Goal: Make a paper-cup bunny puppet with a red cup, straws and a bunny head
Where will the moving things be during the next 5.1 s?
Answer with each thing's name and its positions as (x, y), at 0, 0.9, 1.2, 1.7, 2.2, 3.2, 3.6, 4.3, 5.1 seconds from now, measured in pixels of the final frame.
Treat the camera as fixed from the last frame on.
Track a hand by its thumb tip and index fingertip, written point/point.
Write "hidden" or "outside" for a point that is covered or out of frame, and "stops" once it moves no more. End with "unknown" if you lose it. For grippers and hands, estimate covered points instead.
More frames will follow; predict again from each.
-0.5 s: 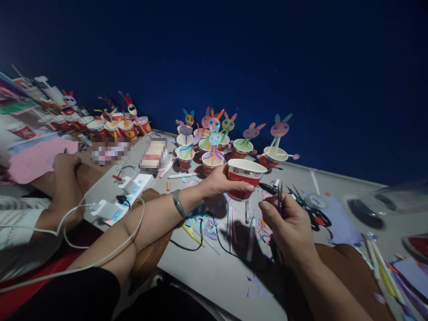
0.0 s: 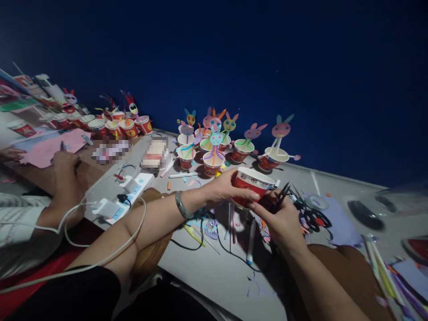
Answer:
small black scissors: (280, 198) (280, 197) (277, 198) (275, 198) (275, 198) (272, 200) stops
left hand: (262, 198)/(259, 181) (254, 195)/(255, 161) (255, 188)/(251, 164) (253, 186)/(249, 165) (248, 196)/(252, 166) (252, 186)/(249, 166) (252, 186)/(250, 168) (251, 189)/(252, 175) (249, 187)/(246, 183)
right hand: (245, 202)/(266, 198) (248, 198)/(259, 193) (246, 199)/(257, 195) (244, 200)/(255, 195) stops

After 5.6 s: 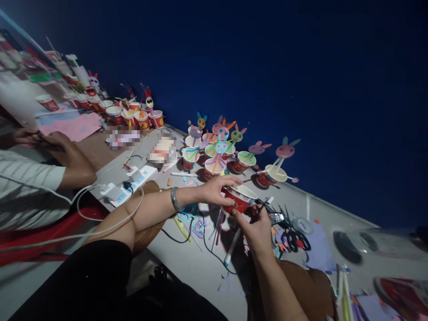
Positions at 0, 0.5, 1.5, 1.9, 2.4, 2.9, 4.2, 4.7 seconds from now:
red paper cup: (239, 199) (238, 200) (236, 201) (238, 201) (247, 201) (245, 203) (242, 216) (250, 211)
small black scissors: (257, 210) (256, 211) (255, 212) (256, 213) (273, 219) (277, 222) (261, 212) (267, 214)
left hand: (233, 204)/(234, 197) (236, 198)/(236, 195) (237, 198)/(236, 197) (238, 198)/(236, 197) (239, 214)/(239, 209) (239, 215)/(248, 184) (236, 228)/(256, 201) (243, 229)/(250, 214)
right hand: (233, 207)/(245, 208) (232, 208)/(245, 207) (230, 208)/(243, 208) (233, 209)/(248, 214) (243, 211)/(265, 219) (248, 213)/(268, 221) (248, 209)/(251, 211) (258, 207)/(261, 209)

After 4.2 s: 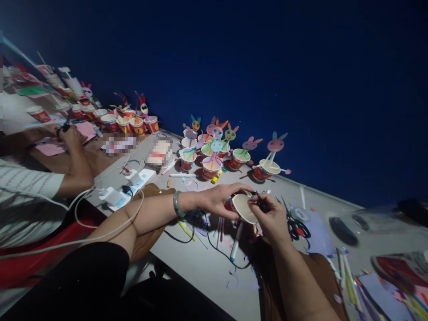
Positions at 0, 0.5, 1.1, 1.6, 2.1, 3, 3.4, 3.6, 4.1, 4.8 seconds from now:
red paper cup: (243, 208) (250, 202) (248, 188) (255, 188) (242, 202) (235, 206) (235, 199) (234, 199) (241, 194) (242, 192)
small black scissors: (261, 202) (267, 204) (247, 212) (244, 211) (258, 206) (261, 199) (265, 196) (258, 204) (260, 210) (265, 211)
left hand: (239, 219)/(255, 192) (246, 219)/(251, 205) (240, 202)/(247, 206) (238, 195)/(240, 197) (232, 197)/(234, 200) (239, 198)/(238, 197) (237, 191)/(236, 192) (237, 193)/(236, 194) (243, 204)/(243, 170) (242, 205)/(246, 174)
right hand: (249, 201)/(251, 202) (257, 198)/(260, 200) (246, 205)/(246, 201) (242, 208)/(237, 195) (248, 200)/(248, 192) (251, 196)/(253, 204) (263, 194)/(259, 196) (246, 199)/(250, 192) (246, 204)/(246, 201) (251, 204)/(265, 203)

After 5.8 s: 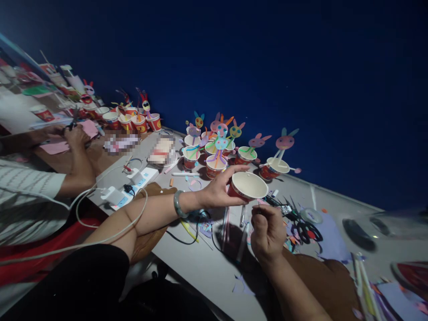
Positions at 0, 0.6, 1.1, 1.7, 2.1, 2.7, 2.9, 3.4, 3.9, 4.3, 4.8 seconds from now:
small black scissors: (259, 210) (248, 206) (247, 205) stops
left hand: (251, 205)/(250, 168) (245, 201)/(246, 184) (245, 201)/(239, 187) (245, 199)/(242, 193) (247, 200)/(241, 195) (246, 198)/(242, 194) (245, 197)/(241, 194) (240, 194)/(242, 195) (246, 196)/(244, 196) (246, 194)/(242, 193) (240, 192)/(242, 190)

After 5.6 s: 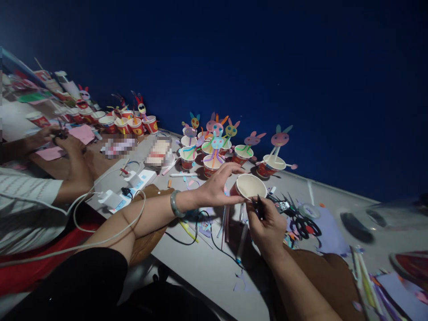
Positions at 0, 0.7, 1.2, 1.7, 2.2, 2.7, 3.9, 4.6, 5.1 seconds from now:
red paper cup: (249, 189) (250, 189) (250, 190) (243, 188) (244, 187) (242, 186) (241, 186) (240, 186) (239, 182)
small black scissors: (259, 208) (259, 208) (260, 209) (252, 205) (248, 200) (246, 198) stops
left hand: (246, 202)/(246, 175) (246, 200)/(246, 199) (246, 200)/(247, 200) (243, 188)/(238, 186) (243, 191)/(239, 189) (242, 192)/(239, 189) (240, 193)/(238, 190) stops
right hand: (248, 203)/(248, 199) (248, 203)/(249, 199) (248, 204)/(250, 201) (244, 205)/(245, 202) (244, 202)/(241, 204) stops

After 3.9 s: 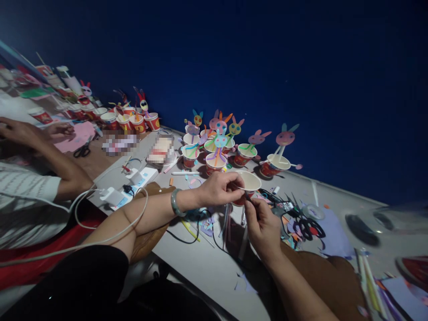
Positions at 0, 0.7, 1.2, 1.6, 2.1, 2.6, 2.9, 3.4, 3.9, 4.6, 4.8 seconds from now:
red paper cup: (245, 186) (244, 186) (242, 182) (241, 183) (241, 181) (243, 181) (243, 182) (255, 181) (248, 187) (247, 188) (244, 183)
small black scissors: (247, 198) (247, 198) (246, 198) (246, 198) (247, 198) (246, 198) (248, 200) (260, 200) (253, 203) (244, 206) (242, 208)
left hand: (244, 193)/(241, 190) (244, 192)/(241, 190) (241, 192)/(240, 191) (240, 193)/(239, 191) (241, 193)/(240, 192) (241, 194)/(240, 193) (242, 195)/(240, 195) (248, 199)/(247, 172) (248, 208)/(247, 172) (241, 202)/(248, 173) (242, 199)/(243, 172)
right hand: (246, 202)/(243, 204) (245, 202)/(244, 204) (245, 202)/(244, 203) (244, 202)/(244, 203) (244, 202)/(245, 203) (244, 200)/(244, 209) (245, 202)/(247, 202) (257, 203)/(256, 201) (248, 206)/(247, 205) (237, 208)/(240, 207) (235, 210)/(239, 207)

